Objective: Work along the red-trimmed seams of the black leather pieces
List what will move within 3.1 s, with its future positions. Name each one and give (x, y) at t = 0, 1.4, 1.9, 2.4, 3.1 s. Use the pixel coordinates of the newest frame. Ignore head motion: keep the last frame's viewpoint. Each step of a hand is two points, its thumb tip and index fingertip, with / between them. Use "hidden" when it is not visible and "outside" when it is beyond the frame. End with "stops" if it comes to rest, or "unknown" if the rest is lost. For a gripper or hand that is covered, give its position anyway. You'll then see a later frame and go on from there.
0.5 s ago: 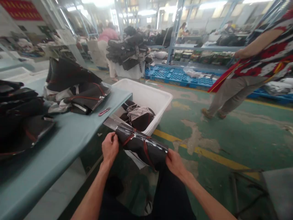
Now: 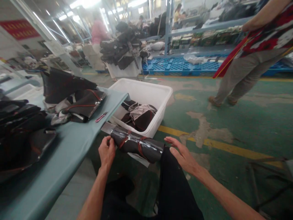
black leather piece with red trim: (137, 145) (133, 146) (128, 142) (134, 145) (134, 144)
right hand: (169, 148)/(164, 139) (151, 156)/(153, 143) (149, 154)/(153, 140) stops

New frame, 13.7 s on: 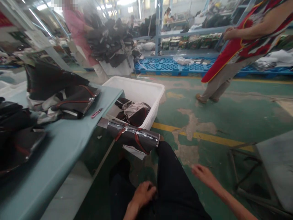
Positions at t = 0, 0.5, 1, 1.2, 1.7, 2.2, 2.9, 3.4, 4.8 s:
black leather piece with red trim: (134, 137) (136, 133) (135, 130) (135, 130) (135, 130) (135, 131) (133, 132) (133, 133) (136, 135)
left hand: (156, 187)/(155, 191) (133, 136)/(130, 137) (134, 134)/(132, 134) (133, 133)/(132, 133) (137, 129)/(132, 132) (137, 133)/(131, 133) (137, 135)/(132, 132) (137, 134)/(131, 132) (137, 139)/(136, 132)
right hand: (190, 165)/(193, 172) (138, 130)/(139, 130) (138, 132)/(140, 133) (139, 131)/(141, 133) (140, 131)/(140, 133) (141, 131)/(142, 131) (143, 131)/(143, 131) (138, 131)/(140, 129) (138, 131)/(144, 133)

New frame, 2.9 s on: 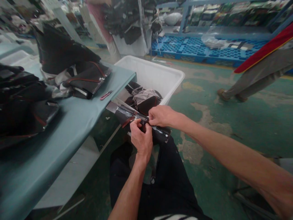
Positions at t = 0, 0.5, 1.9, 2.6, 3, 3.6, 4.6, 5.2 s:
left hand: (145, 124)/(140, 120) (145, 124)/(138, 121) (144, 129)/(145, 122) (144, 131)/(144, 122) (143, 130)/(144, 122) (145, 129)/(146, 125) (146, 130)/(149, 125) (148, 129)/(152, 125)
right hand: (152, 121)/(152, 122) (147, 121)/(149, 119) (147, 121)/(152, 124) (146, 120)/(148, 118) (147, 122)/(150, 125) (150, 125)/(151, 125) (156, 128)/(153, 126) (155, 127)/(151, 121)

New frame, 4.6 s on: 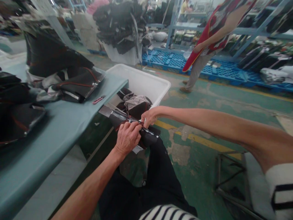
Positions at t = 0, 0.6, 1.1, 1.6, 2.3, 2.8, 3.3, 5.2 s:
left hand: (139, 132)/(142, 127) (140, 131)/(144, 127) (140, 131)/(145, 129) (138, 134)/(144, 135) (142, 133)/(147, 129) (142, 134)/(146, 130) (145, 135)/(148, 131) (139, 133)/(146, 128)

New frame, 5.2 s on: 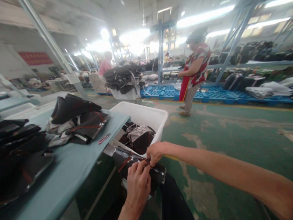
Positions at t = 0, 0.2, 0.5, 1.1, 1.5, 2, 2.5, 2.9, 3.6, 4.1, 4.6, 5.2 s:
left hand: (145, 171)/(151, 165) (146, 173)/(153, 167) (151, 174)/(155, 170) (154, 175)/(159, 172) (154, 174)/(160, 169) (154, 176)/(160, 170) (151, 175)/(158, 167) (151, 174)/(156, 167) (153, 175)/(157, 166) (153, 177)/(157, 167) (153, 178)/(157, 167) (155, 182)/(157, 168)

